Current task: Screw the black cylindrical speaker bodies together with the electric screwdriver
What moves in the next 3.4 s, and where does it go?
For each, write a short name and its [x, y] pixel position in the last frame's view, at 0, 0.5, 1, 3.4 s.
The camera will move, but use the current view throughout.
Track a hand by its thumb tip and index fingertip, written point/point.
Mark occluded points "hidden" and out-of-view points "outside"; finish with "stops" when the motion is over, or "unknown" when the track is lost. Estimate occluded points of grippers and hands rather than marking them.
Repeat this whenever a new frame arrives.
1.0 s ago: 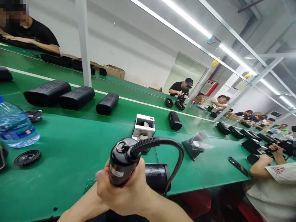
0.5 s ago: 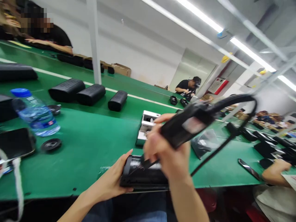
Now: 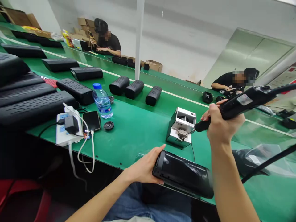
black electric screwdriver: [235, 107] [236, 108] [220, 101] [287, 175]
glossy black cylindrical speaker body: [184, 174] [184, 174] [184, 175] [177, 170]
left hand: [162, 189]/[164, 145] [163, 189]/[165, 146] [162, 188]/[165, 145] [158, 177]/[163, 144]
right hand: [209, 105]/[216, 107] [211, 105]/[217, 108] [204, 100]/[210, 100] [209, 161]/[224, 157]

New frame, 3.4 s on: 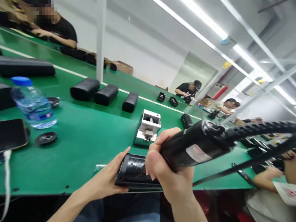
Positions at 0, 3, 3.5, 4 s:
black electric screwdriver: [190, 148] hidden hidden [170, 113]
left hand: [124, 187]/[129, 149] [130, 204]/[131, 149] [131, 201]/[132, 150] [130, 198]/[132, 150]
right hand: [151, 152]/[161, 146] [137, 155]/[140, 135] unknown

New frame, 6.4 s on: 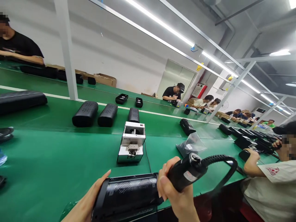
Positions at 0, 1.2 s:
black electric screwdriver: [184, 173] [155, 123]
left hand: [99, 218]/[107, 173] outside/[112, 172]
right hand: [163, 176]/[166, 177] [143, 120]/[149, 121]

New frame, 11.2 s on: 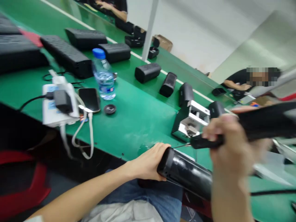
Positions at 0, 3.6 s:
black electric screwdriver: [252, 126] [295, 145]
glossy black cylindrical speaker body: [190, 173] [179, 170]
left hand: [163, 182]/[172, 150] [160, 170]/[168, 143]
right hand: [215, 116]/[230, 114] [272, 135]/[259, 126]

